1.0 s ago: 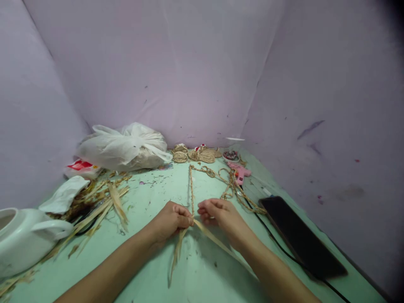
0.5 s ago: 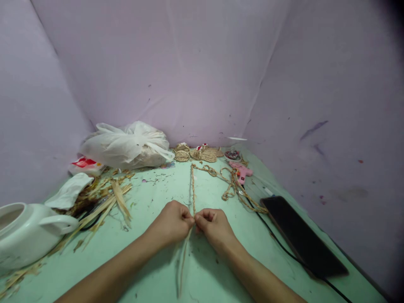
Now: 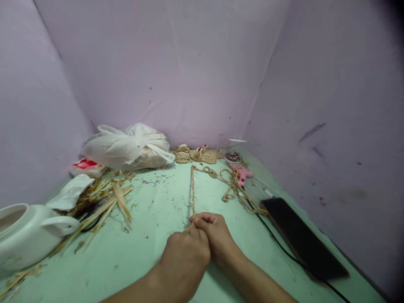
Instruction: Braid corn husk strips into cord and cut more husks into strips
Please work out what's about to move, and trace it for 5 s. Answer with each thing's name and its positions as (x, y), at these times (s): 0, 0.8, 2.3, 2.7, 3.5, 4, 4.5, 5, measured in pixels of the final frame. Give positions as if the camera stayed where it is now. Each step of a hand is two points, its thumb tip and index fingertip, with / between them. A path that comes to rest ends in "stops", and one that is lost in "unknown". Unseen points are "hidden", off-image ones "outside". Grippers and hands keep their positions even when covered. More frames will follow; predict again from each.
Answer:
left hand: (195, 252)/(202, 239) (190, 229)/(191, 232) (199, 230)/(194, 235) (194, 230)/(189, 236) (196, 248)/(195, 245) (198, 225)/(199, 230) (188, 231)/(188, 236) (193, 235)/(193, 238)
right hand: (192, 220)/(190, 222) (196, 226)/(195, 235) (207, 210)/(206, 214) (195, 226)/(197, 234) (195, 229)/(193, 233) (194, 226)/(198, 236) (203, 231)/(200, 237) (198, 237)/(196, 246)

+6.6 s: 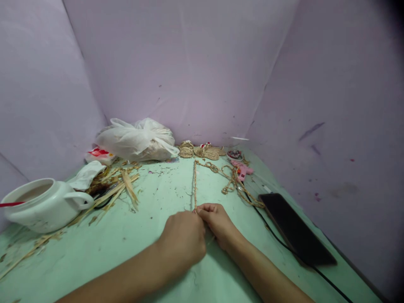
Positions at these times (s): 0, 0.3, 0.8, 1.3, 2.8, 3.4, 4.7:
right hand: (196, 212)/(195, 216) (194, 209)/(197, 217) (194, 213)/(197, 222) (199, 224)/(197, 226) (194, 213)/(197, 216) (192, 215)/(198, 219) (194, 213)/(197, 215)

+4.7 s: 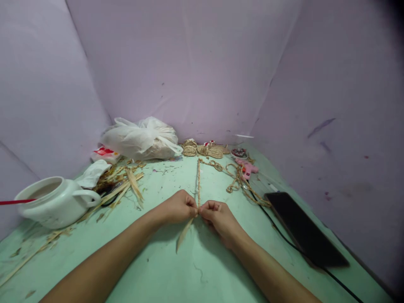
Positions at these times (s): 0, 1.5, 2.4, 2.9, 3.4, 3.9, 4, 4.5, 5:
tan corn husk strip: (135, 185) (158, 210) (173, 236) (187, 254) (186, 251) (197, 254) (195, 253) (209, 256) (207, 257)
left hand: (196, 214)/(195, 219) (175, 198)/(178, 202) (202, 207)/(196, 215) (198, 213)/(194, 218) (198, 211)/(190, 217) (201, 210)/(193, 215) (201, 212)/(194, 215) (212, 209)/(201, 214) (211, 211)/(199, 218)

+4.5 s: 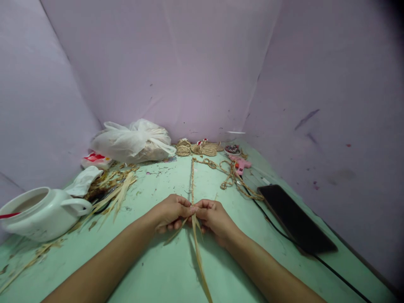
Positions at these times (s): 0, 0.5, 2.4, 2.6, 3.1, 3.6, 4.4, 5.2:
tan corn husk strip: (199, 256) (196, 256) (204, 229) (220, 256) (216, 262) (204, 265) hidden hidden
left hand: (202, 208)/(191, 214) (201, 210)/(190, 218) (191, 217)/(189, 220) (191, 216)/(188, 219) (191, 218)/(188, 224) (198, 238)/(199, 235) (189, 218)/(188, 223) (192, 221)/(192, 223)

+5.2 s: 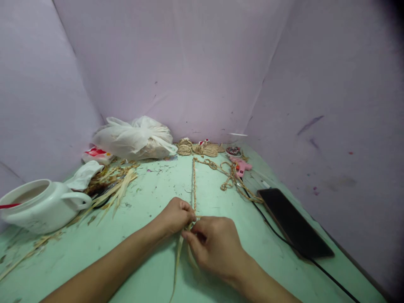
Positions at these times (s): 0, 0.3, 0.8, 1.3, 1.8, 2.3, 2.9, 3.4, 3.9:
left hand: (192, 220)/(192, 222) (192, 218)/(190, 222) (187, 220)/(185, 226) unknown
right hand: (190, 229)/(191, 234) (193, 208)/(193, 216) (193, 215)/(194, 226) (192, 214)/(191, 220) (193, 217)/(194, 224) (196, 214)/(199, 221) (197, 214)/(199, 220) (197, 216)/(198, 223) (200, 219)/(197, 225)

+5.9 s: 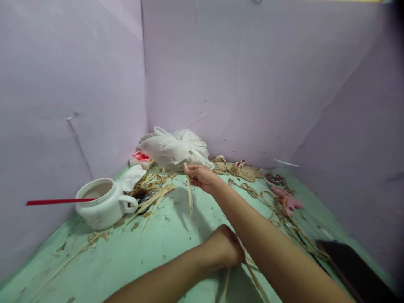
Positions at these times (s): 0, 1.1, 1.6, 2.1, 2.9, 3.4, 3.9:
braided corn husk cord: (242, 247) (248, 221) (248, 220) (248, 221) (244, 223) (248, 225) (252, 227)
pale corn husk strip: (190, 194) outside outside outside outside outside outside
left hand: (248, 257)/(254, 256) (257, 255)/(251, 260) (254, 255)/(251, 260) (256, 256)/(252, 262) (243, 259)/(243, 268) (259, 259)/(251, 265) (267, 261)/(257, 270)
right hand: (184, 171)/(186, 169) (257, 257)/(255, 256) (256, 257)/(251, 259) (255, 260)/(246, 255) (254, 266)/(253, 272) (251, 261)/(254, 260) (252, 256)/(260, 254)

